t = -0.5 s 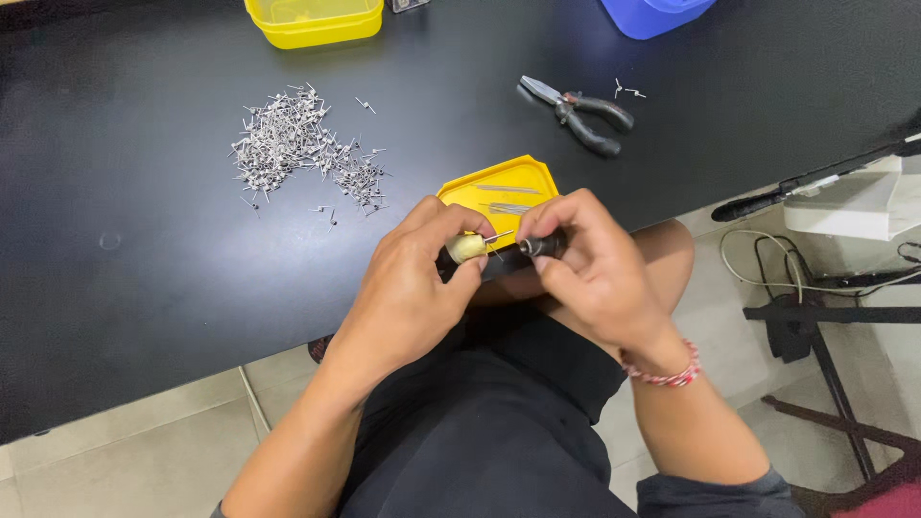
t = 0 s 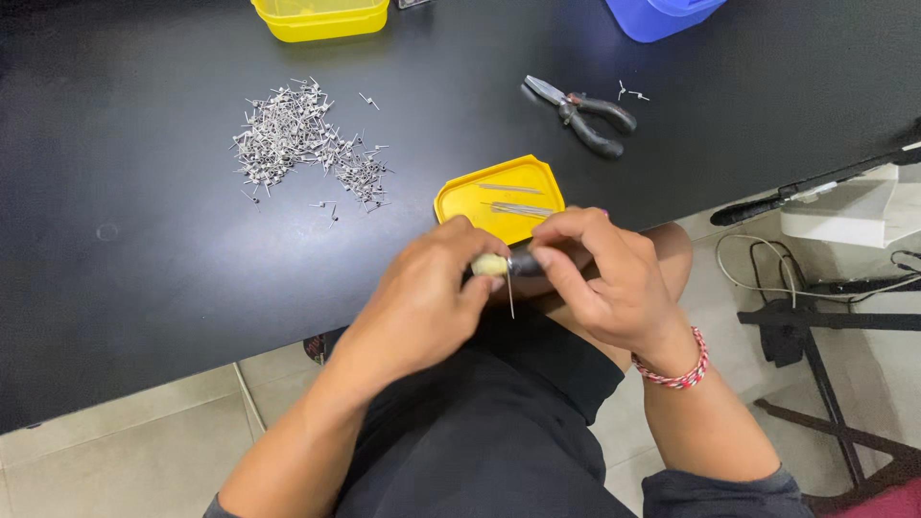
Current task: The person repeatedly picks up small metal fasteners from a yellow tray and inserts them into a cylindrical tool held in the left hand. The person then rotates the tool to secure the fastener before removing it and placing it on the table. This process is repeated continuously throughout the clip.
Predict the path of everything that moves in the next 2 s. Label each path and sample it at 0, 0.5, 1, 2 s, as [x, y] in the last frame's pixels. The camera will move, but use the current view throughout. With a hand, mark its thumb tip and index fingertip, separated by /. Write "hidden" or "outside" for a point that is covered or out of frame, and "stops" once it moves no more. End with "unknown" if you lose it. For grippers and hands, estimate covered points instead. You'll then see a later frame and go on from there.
black cylindrical winding tool: [530, 263] [538, 262] [537, 256] [536, 243]
thin metal wire pin: [511, 288] [518, 259] hidden hidden
left hand: [488, 276]/[501, 262] [497, 279]/[505, 260] [481, 268]/[517, 246] [475, 258]/[515, 232]

